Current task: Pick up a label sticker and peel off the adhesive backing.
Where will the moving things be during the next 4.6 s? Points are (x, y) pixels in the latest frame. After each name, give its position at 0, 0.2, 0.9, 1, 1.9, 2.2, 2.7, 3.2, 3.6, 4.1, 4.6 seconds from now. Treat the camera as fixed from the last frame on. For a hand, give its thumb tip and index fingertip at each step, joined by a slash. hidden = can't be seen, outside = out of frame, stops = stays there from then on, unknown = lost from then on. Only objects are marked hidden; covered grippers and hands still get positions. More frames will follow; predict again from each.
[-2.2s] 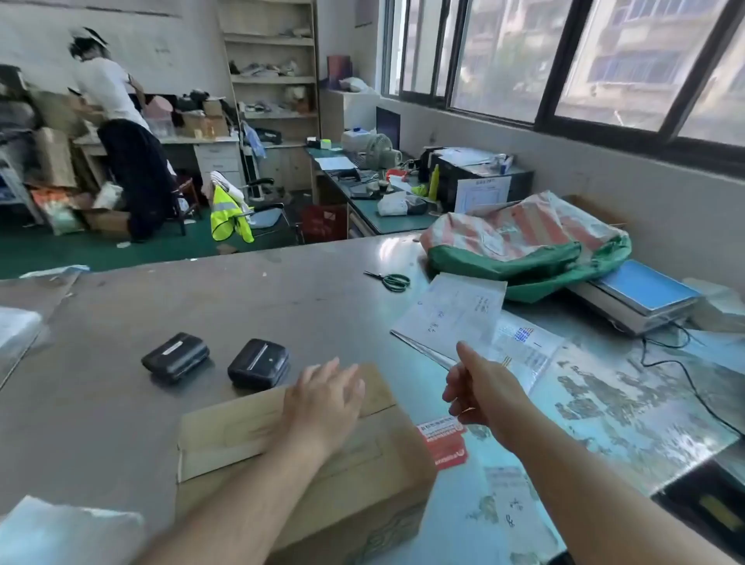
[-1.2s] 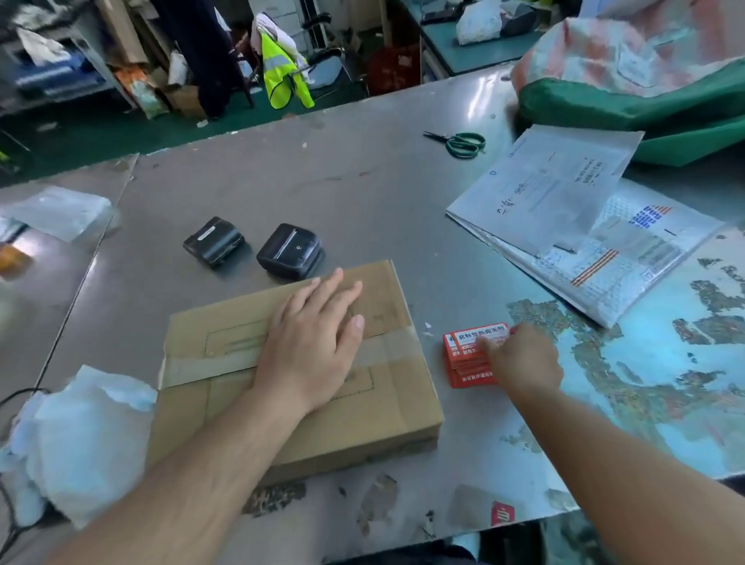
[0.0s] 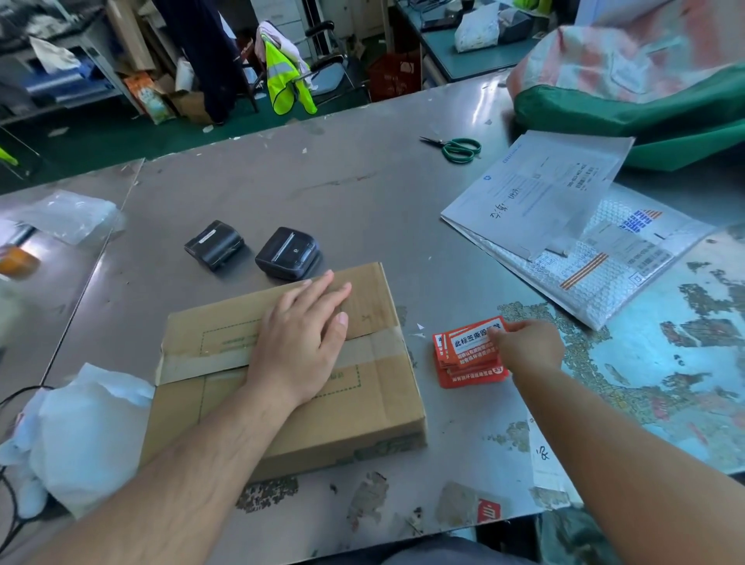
red and white label sticker: (477, 339) (478, 342) (460, 302) (441, 283) (183, 333) (192, 342) (163, 342) (146, 349) (140, 352) (153, 363) (158, 354)
left hand: (340, 311)/(347, 284) (340, 311)/(348, 284) (336, 308)/(349, 286) (327, 295)/(344, 284) (168, 331)/(167, 331) (179, 336)/(179, 351) (170, 334)/(195, 328) (155, 325)/(198, 332) (128, 343)/(189, 332) (156, 335)/(180, 338) (185, 345)/(193, 340)
right hand: (492, 329)/(501, 330) (497, 326)/(501, 331) (488, 287)/(477, 312) (478, 266)/(463, 294) (237, 311)/(236, 318) (248, 320)/(253, 318) (230, 320)/(205, 331) (191, 327)/(186, 339) (192, 328)/(189, 339) (210, 339)/(190, 344) (194, 327)/(191, 340)

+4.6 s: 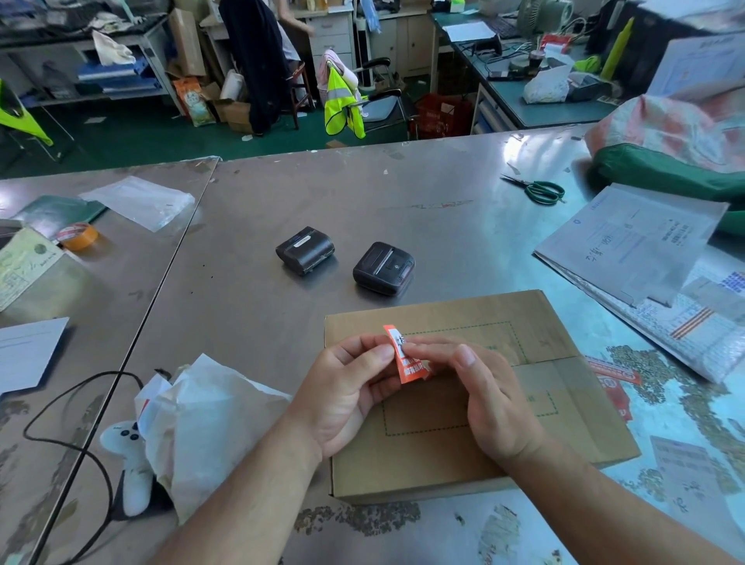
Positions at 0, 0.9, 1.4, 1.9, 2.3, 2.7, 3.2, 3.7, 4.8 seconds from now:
red and white label sticker: (406, 356) (410, 334) (415, 323) (415, 324) (401, 308) (404, 312) (403, 322) (423, 346) (431, 330)
white sticker backing paper with red edge: hidden hidden hidden hidden hidden hidden hidden (397, 345) (333, 348)
left hand: (397, 350)/(403, 346) (410, 339)/(421, 331) (423, 329)/(427, 316) (412, 325)/(419, 325) (415, 323)/(423, 330) (431, 328)/(422, 346) (435, 339)/(418, 358) (394, 352)/(402, 348) (334, 357)/(326, 337)
right hand: (461, 333)/(406, 346) (467, 320)/(412, 328) (477, 309)/(421, 316) (468, 298)/(409, 315) (465, 304)/(415, 313) (446, 300)/(414, 330) (430, 323)/(420, 344) (432, 321)/(407, 345) (459, 316)/(434, 315)

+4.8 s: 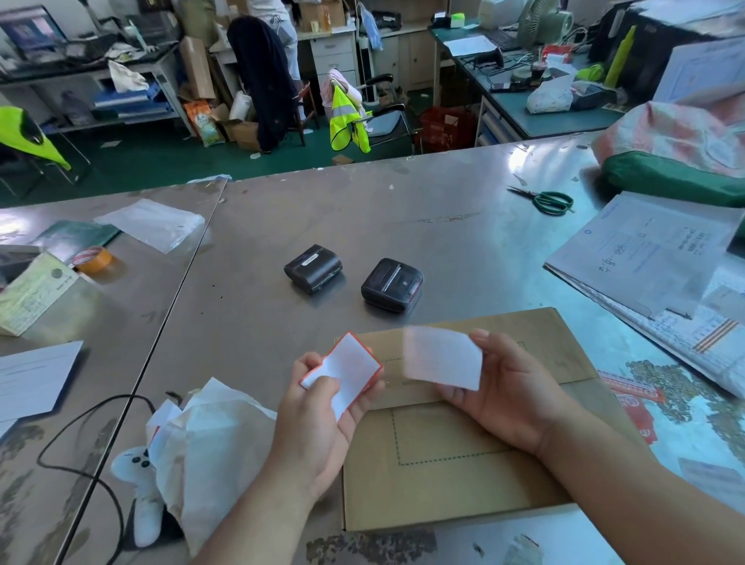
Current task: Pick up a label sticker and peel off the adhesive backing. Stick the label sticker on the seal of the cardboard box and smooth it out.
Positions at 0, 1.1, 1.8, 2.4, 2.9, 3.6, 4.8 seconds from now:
red and white label sticker: (442, 356) (432, 368) (397, 349) (404, 356) (409, 381) (398, 397) (397, 405)
white sticker backing paper with red edge: (342, 375) (381, 398) (334, 390) (307, 405) (299, 409) (310, 405) (321, 401)
left hand: (343, 384)/(335, 364) (427, 378)/(418, 388) (368, 352)/(377, 354) (343, 387)/(336, 384) (327, 388)/(338, 392) (336, 388)/(334, 399) (361, 393)/(340, 400)
right hand: (471, 343)/(445, 340) (461, 332)/(440, 366) (428, 369)/(436, 382) (437, 359)/(434, 370) (435, 369)/(437, 391) (418, 383)/(427, 404) (416, 377)/(446, 401)

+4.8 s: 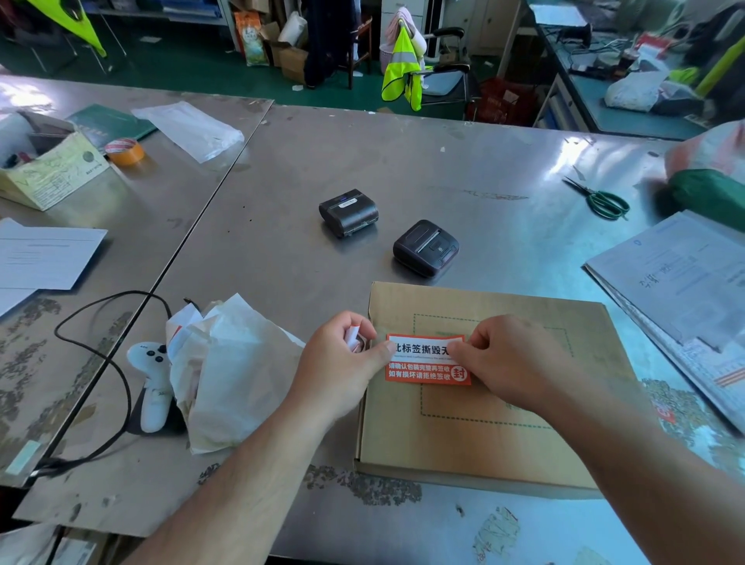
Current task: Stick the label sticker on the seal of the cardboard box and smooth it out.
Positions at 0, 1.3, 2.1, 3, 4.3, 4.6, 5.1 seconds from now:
white sticker backing paper with red edge: (353, 338) (363, 327) (362, 333) (349, 359) (582, 346) (658, 354) (678, 377)
left hand: (394, 340)/(372, 342) (400, 316)/(360, 335) (401, 328)/(361, 341) (370, 336)/(367, 363) (604, 343)/(613, 304) (662, 345)/(699, 345) (710, 371)/(685, 380)
right hand: (452, 338)/(477, 368) (449, 330)/(499, 364) (451, 349)/(502, 361) (422, 316)/(470, 330) outside outside (709, 411)/(727, 449)

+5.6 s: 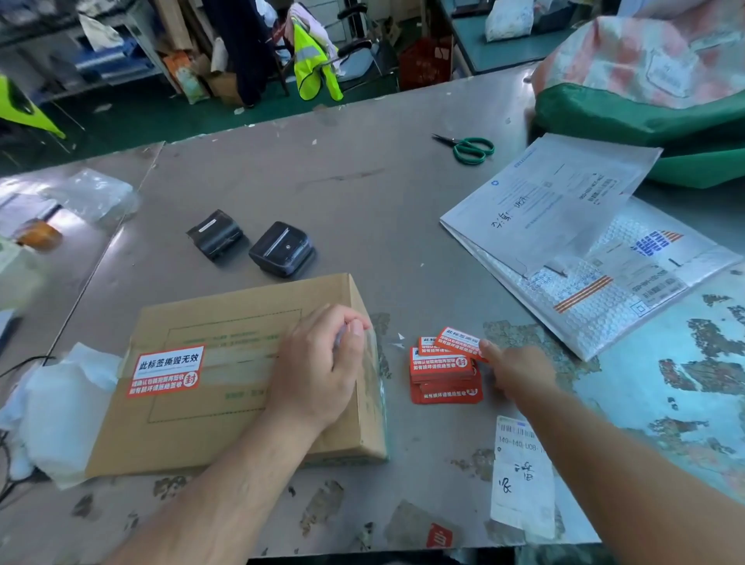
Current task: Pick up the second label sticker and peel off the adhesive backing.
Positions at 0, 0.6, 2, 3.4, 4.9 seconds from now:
white sticker backing paper with red edge: hidden hidden (440, 342) (418, 377) (383, 398)
red and white label sticker: (462, 343) (469, 348) (514, 352) (491, 372) (444, 372)
left hand: (352, 319)/(363, 328) (349, 324)/(362, 329) (491, 349)/(481, 363) (471, 384)/(474, 392) (441, 389)/(448, 400)
right hand: (480, 338)/(492, 374) (490, 364)/(485, 377) (561, 368)/(563, 396) (532, 375)/(548, 375) (508, 417)/(446, 395)

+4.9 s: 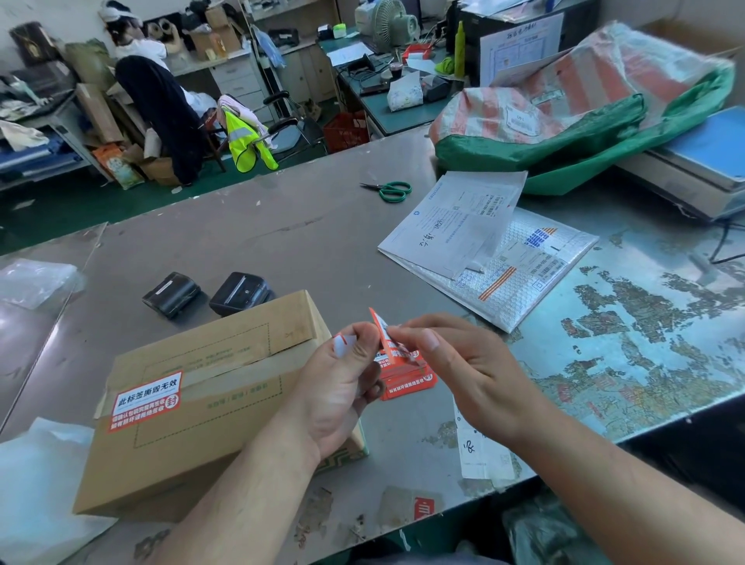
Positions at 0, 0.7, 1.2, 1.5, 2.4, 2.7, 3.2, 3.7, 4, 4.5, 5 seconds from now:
white sticker backing paper with red edge: (342, 345) (342, 343) (341, 341) (339, 341) (375, 336) (388, 334) (406, 323) (404, 322) (404, 321) (401, 325) (393, 336)
red and white label sticker: (390, 338) (398, 336) (397, 341) (392, 340) (421, 335) (436, 332) (453, 326) (452, 327) (451, 326) (440, 338) (435, 347)
left hand: (380, 326)/(389, 339) (386, 330)/(394, 336) (388, 338)/(388, 346) (381, 339)/(383, 343) (421, 337)/(430, 339) (433, 335)/(445, 338) (449, 328)/(462, 332) (446, 324)/(455, 324) (451, 323)/(456, 326) (440, 333)/(446, 337) (436, 335)/(430, 349)
right hand: (424, 328)/(387, 336) (437, 317)/(394, 333) (433, 320)/(393, 342) (430, 321)/(390, 340) (451, 329)/(406, 333) (471, 323)/(425, 340) (481, 316)/(437, 313) (492, 302)/(437, 310) (493, 292)/(439, 309) (477, 303)/(430, 327) (439, 301)/(404, 335)

